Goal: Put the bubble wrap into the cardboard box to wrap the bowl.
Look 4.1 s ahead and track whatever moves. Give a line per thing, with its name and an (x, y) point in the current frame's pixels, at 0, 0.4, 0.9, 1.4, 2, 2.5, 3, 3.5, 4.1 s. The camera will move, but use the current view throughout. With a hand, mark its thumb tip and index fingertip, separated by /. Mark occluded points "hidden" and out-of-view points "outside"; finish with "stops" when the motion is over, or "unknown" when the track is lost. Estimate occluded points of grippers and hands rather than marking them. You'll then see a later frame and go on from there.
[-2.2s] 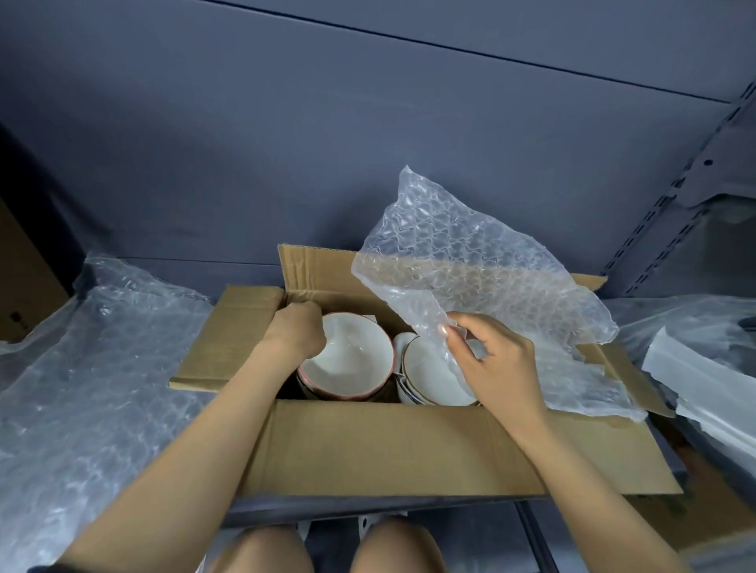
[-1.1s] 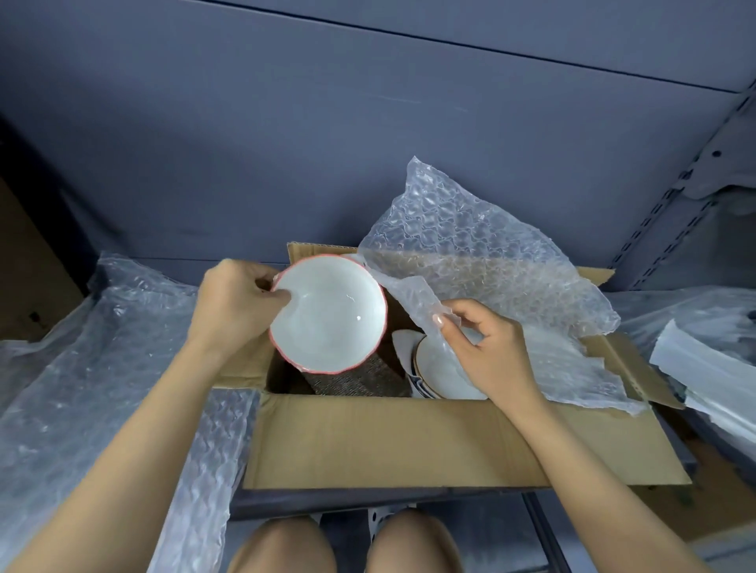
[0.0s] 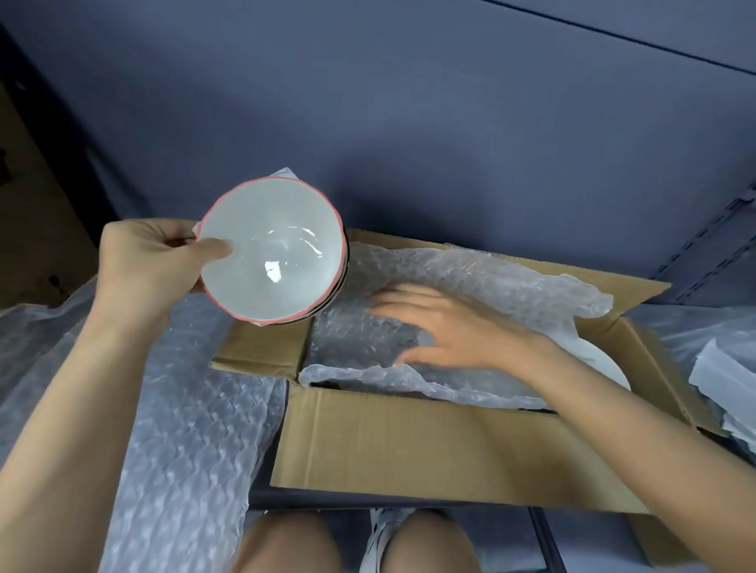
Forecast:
stack of red-rimmed bowls: (273, 250) (282, 261) (384, 306) (386, 335) (379, 344) (378, 343) (415, 362) stops
bubble wrap sheet: (455, 313) (468, 329) (500, 344) (516, 341) (500, 337) (501, 335) (490, 309) (431, 290) (390, 290)
left hand: (228, 241)/(224, 222) (239, 248)/(234, 236) (343, 290)/(333, 296) (335, 306)/(329, 301) (339, 311)/(345, 312) (355, 319)/(361, 301) (571, 273)/(526, 301) (406, 279)/(408, 279) (344, 291)/(334, 303)
right hand: (390, 352)/(366, 304) (378, 379)/(358, 312) (514, 296)/(500, 275) (597, 334)/(595, 315) (574, 332)/(572, 326) (579, 325)/(573, 316) (518, 235)/(517, 242) (517, 225)/(502, 237) (481, 352)/(515, 340)

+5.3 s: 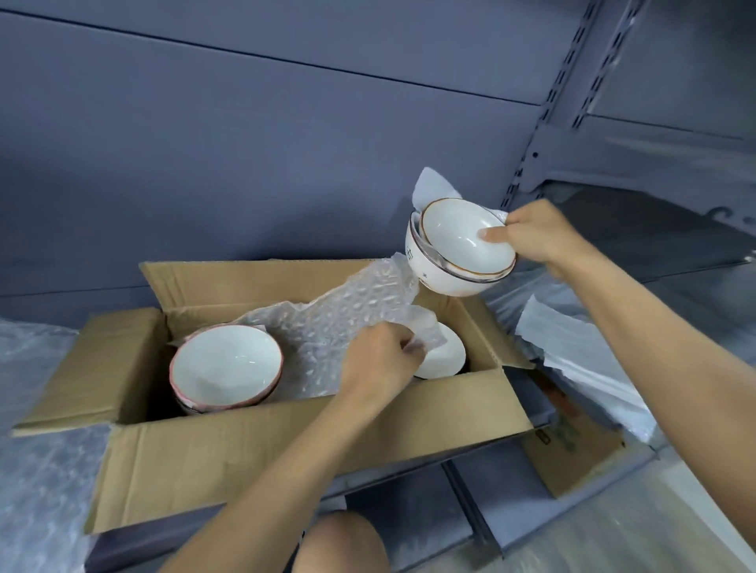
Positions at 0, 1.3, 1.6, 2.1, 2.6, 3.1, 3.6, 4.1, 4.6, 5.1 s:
stack of small brown-rimmed bowls: (461, 245) (342, 354) (337, 355) (339, 358) (341, 368) stops
dark-rimmed white bowl: (435, 352) (435, 352) (435, 352) (435, 352) (435, 352) (435, 352) (426, 349) (429, 347) (420, 301) (347, 324)
bubble wrap sheet: (343, 325) (397, 350) stops
left hand: (414, 339)/(400, 366) (232, 348)/(212, 334) (232, 347)/(214, 333) (231, 348)/(215, 333) (233, 349)/(221, 331) (319, 334)/(312, 318) (344, 336)/(338, 322) (343, 335)/(342, 321) (354, 290)/(355, 295) (306, 327)/(308, 330)
right hand: (484, 236)/(516, 240) (358, 335)/(374, 339) (350, 342)/(372, 328) (355, 341)/(373, 329) (358, 327)/(359, 319) (446, 328)/(440, 316) (430, 326)/(443, 330) (445, 319)/(439, 325) (448, 266)/(445, 266) (378, 298)/(380, 297)

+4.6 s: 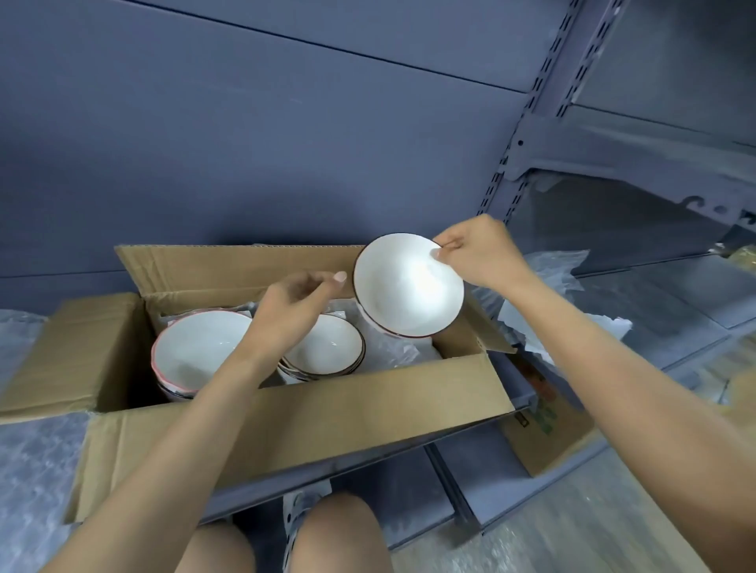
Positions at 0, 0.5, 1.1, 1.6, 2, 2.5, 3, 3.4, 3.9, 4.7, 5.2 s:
dark-rimmed white bowl: (408, 286) (333, 309) (308, 293) (313, 294) (372, 291) (403, 292) stops
white foam wrapping sheet: (579, 328) (579, 328) (579, 328) (579, 328) (579, 328) (561, 324) (564, 320) (570, 299) (572, 320) (572, 322) (571, 294)
left hand: (341, 275)/(342, 280) (292, 312)/(295, 315) (265, 301)/(269, 302) (269, 303)/(272, 304) (327, 297)/(328, 301) (357, 296)/(358, 300) (356, 298)/(356, 300) (355, 302)/(355, 302) (352, 302)/(353, 302) stops
right hand: (435, 251)/(432, 252) (366, 283)/(367, 283) (395, 333)/(400, 320) (425, 338)/(420, 341) (499, 306)/(499, 303) (545, 346)/(560, 330) (555, 339)/(557, 339) (601, 312)/(590, 295) (540, 334)/(554, 333) (560, 341)/(553, 337) (587, 299)/(594, 306)

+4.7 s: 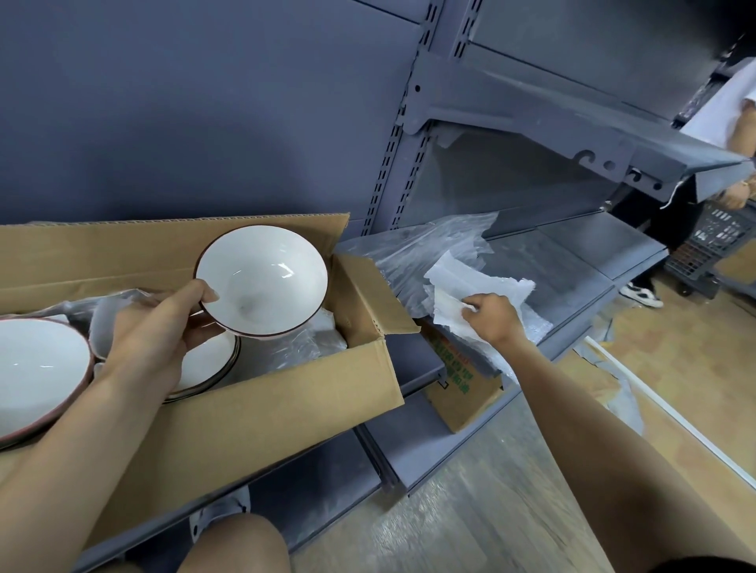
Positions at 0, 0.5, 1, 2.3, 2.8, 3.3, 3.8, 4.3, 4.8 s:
dark-rimmed white bowl: (261, 281) (255, 281) (97, 267) (104, 285) (256, 280) (298, 308) (305, 316) (297, 319) (296, 318)
white foam wrapping sheet: (476, 291) (470, 263) (244, 225) (218, 339) (272, 351) stops
left hand: (212, 291)/(210, 289) (208, 291)/(198, 292) (45, 288)/(33, 296) (53, 299)/(51, 303) (207, 278)/(206, 283) (264, 280)/(266, 277) (273, 293)/(266, 304) (243, 301)/(246, 302) (243, 302)/(245, 309)
right hand: (468, 310)/(462, 305) (489, 266)/(497, 272) (339, 252)/(337, 247) (301, 303)/(293, 295) (357, 291)/(349, 274) (361, 292)/(353, 274) stops

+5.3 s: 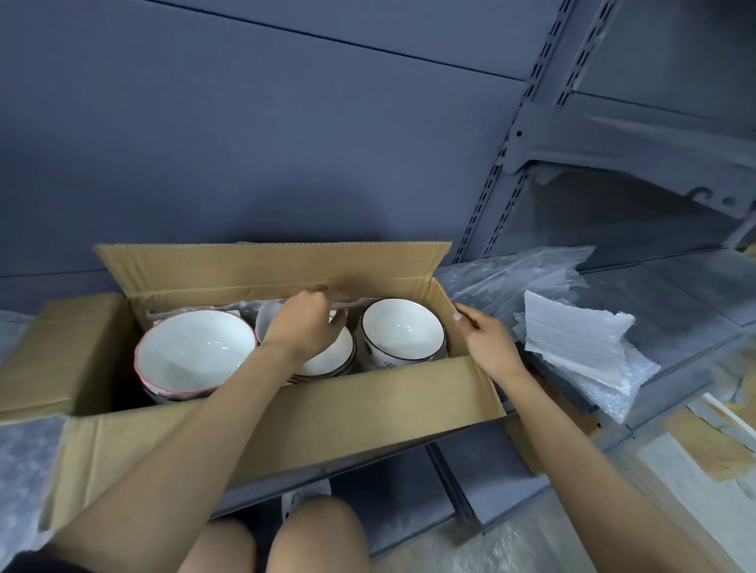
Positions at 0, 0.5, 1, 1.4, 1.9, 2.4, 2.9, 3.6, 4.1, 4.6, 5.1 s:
rectangular bubble wrap sheet: hidden outside outside outside outside outside hidden outside (74, 360) (101, 522) (219, 437)
left hand: (341, 304)/(345, 296) (216, 316)/(223, 312) outside outside outside outside outside outside outside (49, 263)/(31, 253) (146, 304)/(137, 309)
right hand: (455, 313)/(453, 301) (422, 307)/(420, 286) (200, 357)/(198, 319) (107, 368)/(121, 326) (129, 362)/(128, 323) (140, 358)/(135, 320) (168, 340)/(163, 291) (314, 47)/outside (294, 163)/(301, 176) (292, 249)/(306, 248) (313, 317)/(305, 289)

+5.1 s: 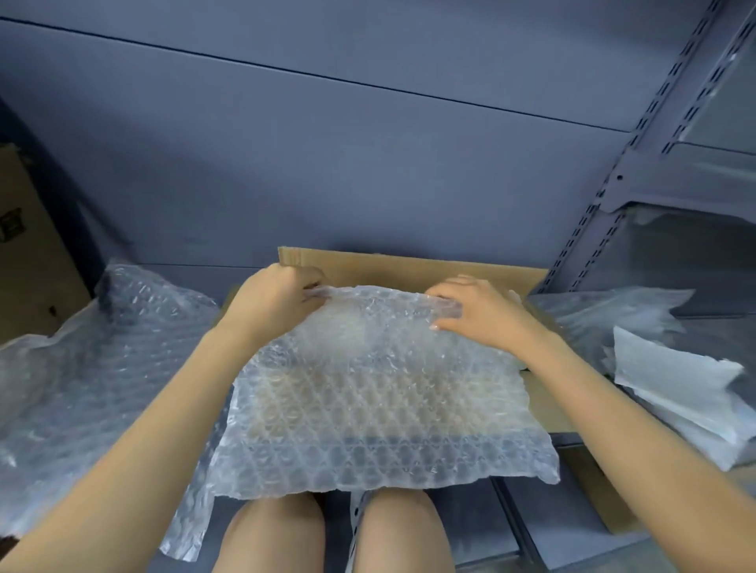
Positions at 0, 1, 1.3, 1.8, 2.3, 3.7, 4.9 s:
stack of red-rimmed bowls: (331, 331) (331, 331) (331, 331) (331, 331) (331, 331) (331, 331) (339, 346)
rectangular bubble wrap sheet: (384, 390) (385, 419) (379, 398) (381, 388) (386, 389) (391, 322) (431, 296)
left hand: (320, 292)/(313, 295) (334, 355)/(316, 320) (321, 349)/(313, 327) (341, 376)/(327, 366) (328, 374)/(311, 334) (330, 335)/(327, 304) (310, 324)/(312, 306)
right hand: (431, 319)/(426, 296) (426, 361)/(416, 336) (434, 354)/(435, 340) (438, 373)/(435, 345) (440, 369)/(425, 333) (464, 325)/(460, 303) (361, 283)/(355, 271)

